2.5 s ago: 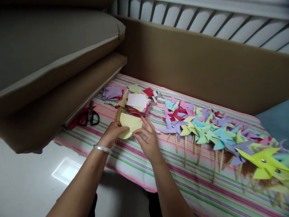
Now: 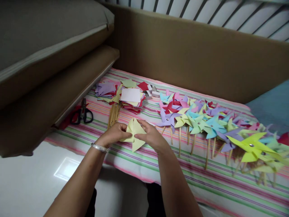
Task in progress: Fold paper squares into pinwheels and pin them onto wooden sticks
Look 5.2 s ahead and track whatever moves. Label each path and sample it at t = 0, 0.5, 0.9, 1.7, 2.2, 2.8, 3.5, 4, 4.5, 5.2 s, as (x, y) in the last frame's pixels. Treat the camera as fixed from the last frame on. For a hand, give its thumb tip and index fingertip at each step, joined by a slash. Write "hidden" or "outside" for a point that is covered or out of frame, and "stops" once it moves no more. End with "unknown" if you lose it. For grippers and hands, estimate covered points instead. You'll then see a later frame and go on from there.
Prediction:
pale yellow pinwheel paper: (135, 134) (134, 134) (133, 127) (132, 123) (133, 125) (137, 137) (137, 128) (135, 126) (122, 120) (125, 124)
left hand: (133, 136)/(133, 136) (133, 136)/(133, 135) (131, 129)/(131, 127) (134, 125)/(135, 122) (132, 128)/(133, 125) (134, 138)/(135, 139) (134, 123)/(134, 119) (136, 126)/(134, 124) (121, 120)/(122, 118) (127, 124)/(127, 121)
right hand: (136, 135)/(133, 120) (134, 134)/(133, 119) (138, 126)/(138, 121) (135, 123)/(134, 124) (141, 120)/(141, 116) (136, 137)/(133, 124) (139, 126)/(140, 116) (137, 124)/(140, 116) (134, 130)/(131, 118) (130, 127)/(129, 128)

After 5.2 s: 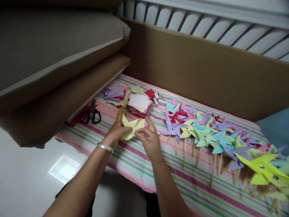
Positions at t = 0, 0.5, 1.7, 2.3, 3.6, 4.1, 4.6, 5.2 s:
pale yellow pinwheel paper: (132, 128) (135, 130) (140, 141) (142, 131) (131, 126) (135, 129) stops
left hand: (134, 129)/(134, 126) (138, 131)/(137, 130) (139, 143)/(141, 144) (144, 131)/(143, 129) (133, 126)/(131, 126) (137, 131)/(137, 130) (138, 131)/(138, 130) (140, 131)/(139, 128)
right hand: (137, 132)/(136, 132) (138, 131)/(137, 132) (143, 142)/(137, 131) (144, 129)/(148, 122) (137, 133)/(134, 133) (139, 131)/(137, 132) (139, 132)/(138, 132) (138, 131)/(143, 122)

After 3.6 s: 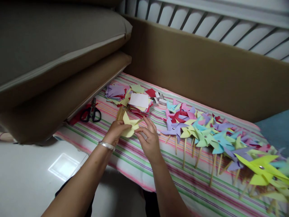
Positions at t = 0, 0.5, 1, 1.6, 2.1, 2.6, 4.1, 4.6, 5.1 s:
pale yellow pinwheel paper: (131, 125) (136, 128) (136, 129) (137, 129) (104, 107) (98, 104) hidden (112, 114) (111, 116)
left hand: (133, 126)/(132, 125) (138, 130)/(138, 129) (139, 130)/(138, 129) (140, 130)/(140, 128) (105, 110)/(103, 107) (98, 108)/(93, 106) unknown
right hand: (138, 132)/(135, 132) (140, 130)/(138, 131) (139, 131)/(139, 131) (139, 130)/(143, 121) (149, 127)/(150, 122) (158, 135)/(156, 134) (152, 130)/(153, 129) (152, 131)/(152, 128) (158, 131)/(154, 131)

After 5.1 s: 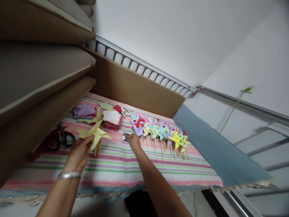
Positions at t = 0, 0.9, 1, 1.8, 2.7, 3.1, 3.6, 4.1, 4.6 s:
pale yellow pinwheel paper: (95, 133) (98, 132) (99, 131) (111, 135) (112, 136) stops
left hand: (95, 136)/(93, 136) (99, 133)/(97, 132) (100, 133)/(98, 133) (114, 134)/(112, 133) (115, 135)/(114, 134) (116, 135)/(114, 135) stops
right hand: (130, 137)/(128, 138) (114, 148)/(111, 147) (114, 148)/(111, 149) (117, 136)/(115, 137) (116, 136)/(115, 137) (116, 137)/(115, 138) (116, 137)/(116, 138) stops

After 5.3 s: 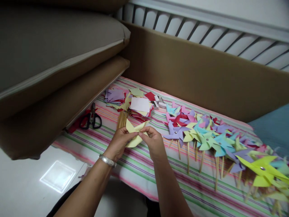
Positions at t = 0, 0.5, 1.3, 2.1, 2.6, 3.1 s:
pale yellow pinwheel paper: (136, 132) (105, 113) (94, 112) (133, 134) (151, 143) (149, 140)
thin wooden stick: hidden hidden (127, 134) (146, 145) (147, 134) (146, 132)
left hand: (140, 133)/(140, 129) (108, 115)/(105, 113) (96, 114)/(93, 112) (131, 132)/(131, 130) (146, 139)/(147, 138) (144, 135)/(145, 134)
right hand: (139, 133)/(141, 132) (136, 130)/(135, 127) (128, 127)/(130, 133) (141, 130)/(141, 129) (150, 135)/(149, 133) (149, 134)/(147, 133)

